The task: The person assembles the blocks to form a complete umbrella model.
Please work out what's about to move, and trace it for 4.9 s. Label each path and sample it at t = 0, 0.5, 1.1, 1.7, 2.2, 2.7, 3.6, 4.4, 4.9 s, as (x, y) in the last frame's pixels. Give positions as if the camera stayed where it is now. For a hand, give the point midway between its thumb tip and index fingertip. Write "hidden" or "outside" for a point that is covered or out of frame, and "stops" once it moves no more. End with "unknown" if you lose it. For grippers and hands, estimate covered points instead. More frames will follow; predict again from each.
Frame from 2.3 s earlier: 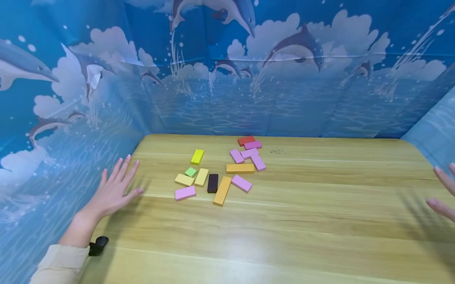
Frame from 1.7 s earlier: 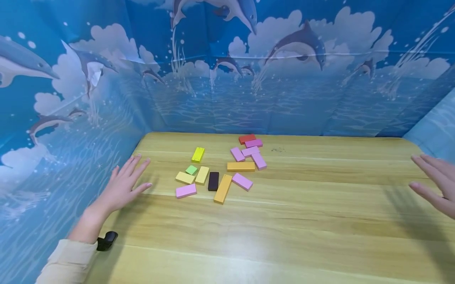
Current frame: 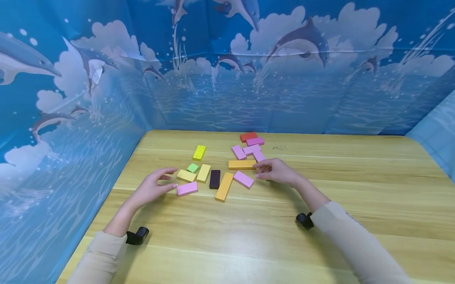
pink rectangular block: (244, 179) (244, 179) (242, 183) (244, 187) (249, 188) (257, 188) (283, 199) (287, 218) (282, 228)
pink rectangular block: (187, 189) (187, 189) (187, 189) (187, 188) (187, 188) (188, 189) (183, 185) (191, 175) (209, 174)
left hand: (184, 177) (183, 179) (187, 184) (191, 187) (192, 190) (192, 191) (187, 186) (197, 173) (214, 171)
right hand: (261, 172) (251, 175) (247, 179) (248, 185) (253, 185) (261, 184) (288, 195) (293, 213) (290, 224)

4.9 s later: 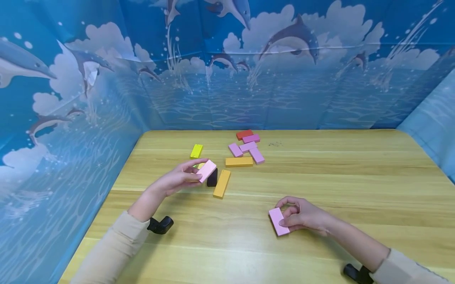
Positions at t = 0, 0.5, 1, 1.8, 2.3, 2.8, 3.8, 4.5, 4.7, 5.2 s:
pink rectangular block: (206, 171) (210, 172) (221, 173) (244, 189) (263, 198) (269, 200) (273, 202) stops
left hand: (211, 168) (216, 168) (227, 170) (250, 186) (270, 195) (276, 198) (278, 202) (278, 199) (272, 194) (244, 178)
right hand: (286, 217) (284, 221) (285, 222) (284, 235) (286, 237) (286, 237) (285, 236) (282, 227) (280, 224) (279, 223)

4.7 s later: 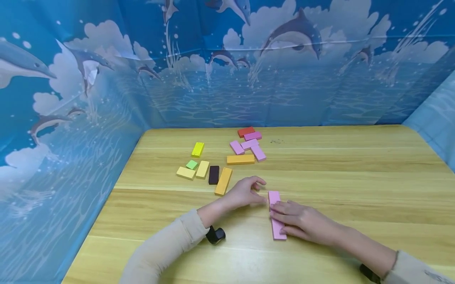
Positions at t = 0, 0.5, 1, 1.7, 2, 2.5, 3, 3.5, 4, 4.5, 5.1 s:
pale yellow block: (186, 173) (186, 173) (186, 173) (186, 173) (185, 173) (185, 173) (184, 169) (187, 168) (189, 161) (199, 159) (214, 163)
left hand: (273, 193) (245, 177) (210, 165) (189, 170) (189, 171) (191, 173) (189, 169) (190, 164) (193, 155) (203, 153) (218, 156)

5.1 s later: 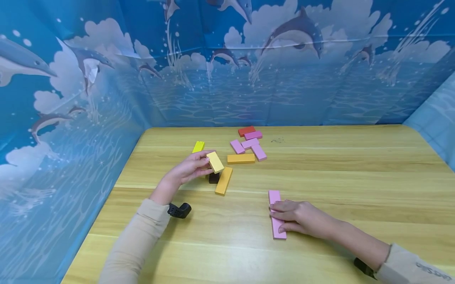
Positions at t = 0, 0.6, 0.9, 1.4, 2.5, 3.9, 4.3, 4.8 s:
pale yellow block: (215, 162) (229, 165) (236, 168) (252, 175) (270, 180) stops
left hand: (219, 155) (234, 157) (241, 160) (258, 165) (278, 174) (279, 175) (276, 171) (283, 197)

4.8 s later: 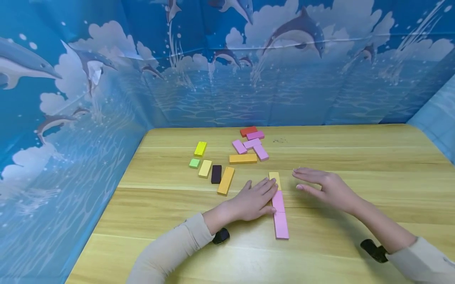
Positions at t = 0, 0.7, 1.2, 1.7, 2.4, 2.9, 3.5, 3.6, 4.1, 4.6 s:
long orange block: (243, 159) (243, 159) (243, 159) (243, 159) (242, 158) (242, 159) (247, 159) (248, 159) (263, 161) (276, 165)
left hand: (285, 196) (290, 205) (290, 206) unknown
right hand: (302, 182) (297, 165) (276, 157) (259, 154) (253, 159) (252, 160) (258, 159) (260, 160) (275, 161) (288, 166)

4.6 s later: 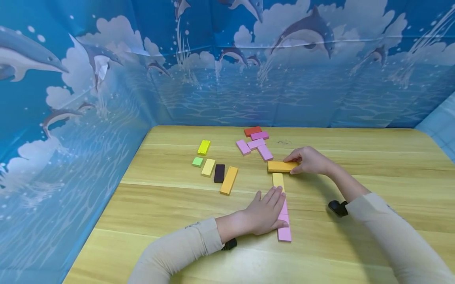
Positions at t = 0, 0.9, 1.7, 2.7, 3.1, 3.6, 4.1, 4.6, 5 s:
long orange block: (282, 166) (291, 170) stops
right hand: (293, 168) (303, 171) (301, 172) (301, 168) (292, 175) (285, 190) stops

